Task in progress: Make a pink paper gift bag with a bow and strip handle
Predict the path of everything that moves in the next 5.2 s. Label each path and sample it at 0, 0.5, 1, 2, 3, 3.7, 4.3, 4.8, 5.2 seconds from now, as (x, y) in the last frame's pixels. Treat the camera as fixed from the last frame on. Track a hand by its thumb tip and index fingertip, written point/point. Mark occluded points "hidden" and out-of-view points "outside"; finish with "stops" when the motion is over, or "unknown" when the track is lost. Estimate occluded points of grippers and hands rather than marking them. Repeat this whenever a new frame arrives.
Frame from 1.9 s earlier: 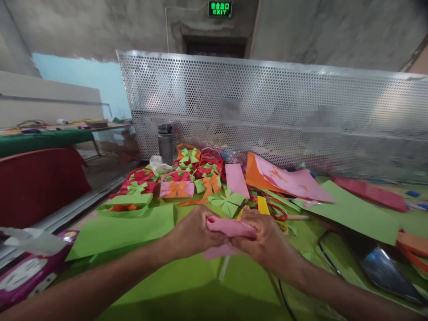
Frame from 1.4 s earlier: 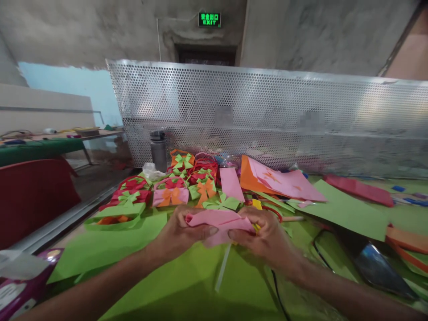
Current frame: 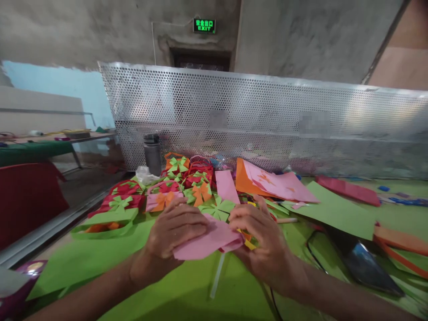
folded pink paper bag piece: (209, 239) (202, 229) (206, 235) (213, 224) (210, 228) stops
left hand: (205, 249)/(212, 233) (196, 224)/(206, 225) (198, 226)/(205, 232) (205, 231)/(211, 223) (209, 247)/(216, 251) (209, 244)/(214, 249) (212, 249)/(224, 248) (204, 241)/(217, 245) (209, 251)/(221, 250)
right hand: (227, 239)/(231, 237) (233, 237)/(229, 227) (235, 239)/(232, 249) (232, 236)/(233, 246) (227, 237)/(230, 245) (236, 241)/(231, 249) (232, 241)/(231, 251) (233, 245)/(231, 255) (233, 248)/(233, 257)

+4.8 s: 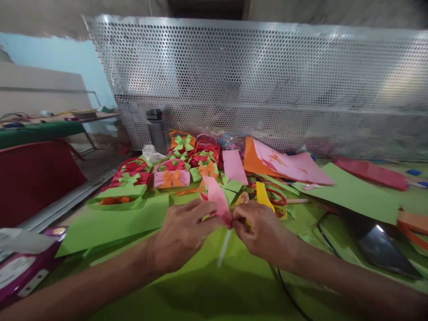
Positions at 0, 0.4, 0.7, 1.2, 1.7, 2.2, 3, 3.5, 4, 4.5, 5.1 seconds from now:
folded pink paper bag piece: (217, 201) (215, 203) (214, 206) (213, 207) (218, 192) (219, 194) (222, 194) (223, 196) (208, 198) (211, 198) (217, 195)
left hand: (209, 217)/(223, 221) (214, 226)/(227, 226) (219, 228)/(226, 229) (217, 229)/(222, 231) (232, 218)/(219, 238) (226, 216)/(221, 249) (228, 224)/(218, 249) (227, 224)/(220, 251) (222, 215)/(230, 249) (223, 219)/(228, 246) (220, 230)/(223, 254)
right hand: (239, 222)/(237, 231) (239, 224)/(238, 232) (236, 223)/(236, 232) (238, 226)/(235, 235) (240, 211)/(239, 220) (237, 216)/(236, 226) (229, 218)/(234, 228) (232, 219)/(234, 235) (228, 221)/(223, 225) (228, 219)/(229, 231) (230, 218)/(242, 232)

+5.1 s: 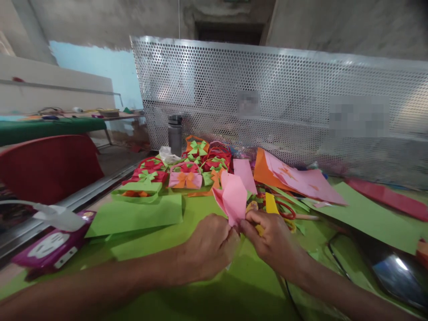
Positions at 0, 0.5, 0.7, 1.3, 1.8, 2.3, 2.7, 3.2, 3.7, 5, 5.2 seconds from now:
folded pink paper bag piece: (231, 199) (233, 200) (222, 205) (222, 199) (230, 185) (231, 193) (232, 196) (238, 190) (243, 197) (240, 194) (238, 192)
left hand: (233, 232)/(235, 255) (238, 229)/(241, 254) (239, 228)/(245, 255) (252, 242)/(254, 251) (229, 207)/(230, 201) (229, 207)/(228, 213) (227, 205)/(229, 205) (228, 207)/(215, 177) (231, 218)/(235, 197) (224, 205)/(223, 200) (224, 203)/(222, 198)
right hand: (243, 221)/(254, 237) (245, 222)/(245, 235) (242, 226)/(240, 235) (248, 215)/(252, 228) (259, 197)/(258, 210) (253, 204)/(247, 209) (253, 201)/(258, 215) (256, 198)/(256, 207) (253, 195)/(248, 203) (259, 204)/(258, 208) (256, 204)/(258, 212)

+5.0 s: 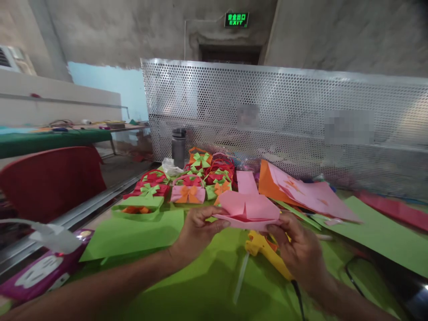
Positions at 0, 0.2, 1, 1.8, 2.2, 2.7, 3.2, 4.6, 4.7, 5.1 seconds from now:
folded pink paper bag piece: (247, 212) (245, 210) (241, 218) (240, 225) (241, 226) (243, 237) (241, 244) (248, 230) (249, 227) (250, 225)
left hand: (231, 224)/(229, 219) (231, 223)/(228, 216) (233, 227)/(230, 225) (240, 234)/(235, 229) (239, 234)/(237, 226) (233, 229)/(229, 233) (238, 246)/(232, 241) (237, 259)/(233, 252) (237, 253)/(236, 251) (238, 250)/(238, 250)
right hand: (269, 225)/(268, 228) (265, 224)/(267, 233) (256, 231)/(257, 229) (251, 236)/(252, 234) (253, 234)/(253, 235) (254, 243)/(250, 238) (252, 250)/(251, 238) (262, 229)/(266, 201) stops

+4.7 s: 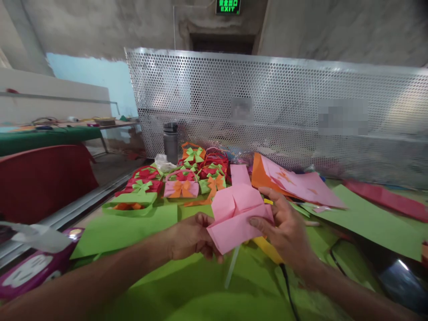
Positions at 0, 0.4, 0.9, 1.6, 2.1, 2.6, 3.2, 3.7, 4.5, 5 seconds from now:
folded pink paper bag piece: (239, 218) (239, 216) (234, 227) (235, 235) (236, 237) (236, 238) (236, 241) (236, 240) (234, 242) (237, 235)
left hand: (226, 242)/(226, 241) (227, 239)/(228, 239) (225, 230)/(228, 224) (236, 239)/(229, 242) (238, 242)/(230, 244) (234, 239)/(223, 250) (236, 244)/(229, 251) (235, 241)/(227, 252) (232, 244)/(224, 254) (232, 241)/(233, 236)
right hand: (252, 217)/(258, 191) (251, 216)/(257, 190) (245, 228)/(249, 196) (239, 235)/(246, 198) (241, 234)/(242, 202) (241, 236)/(242, 204) (240, 238)/(242, 204) (239, 241)/(241, 204) (239, 240)/(239, 207) (240, 234)/(243, 197)

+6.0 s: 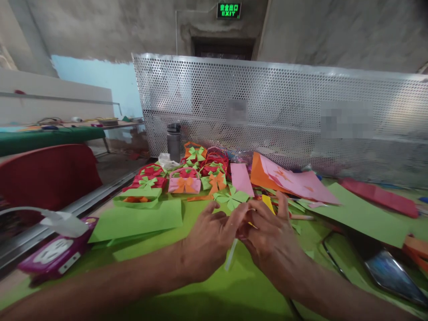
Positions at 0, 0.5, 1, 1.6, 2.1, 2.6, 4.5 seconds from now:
folded pink paper bag piece: (243, 232) (240, 230) (237, 229) (239, 223) (242, 220) (242, 213) (230, 211)
left hand: (229, 232)/(248, 204) (232, 225)/(247, 202) (233, 220)/(238, 207) (219, 207)/(226, 205) (220, 207)/(228, 201) (223, 211)/(221, 212) (228, 212)/(225, 208)
right hand: (244, 227)/(240, 236) (242, 225)/(244, 231) (242, 224)/(245, 235) (246, 221)/(245, 230) (245, 219)/(247, 227) (246, 213)/(255, 226) (257, 199)/(251, 184)

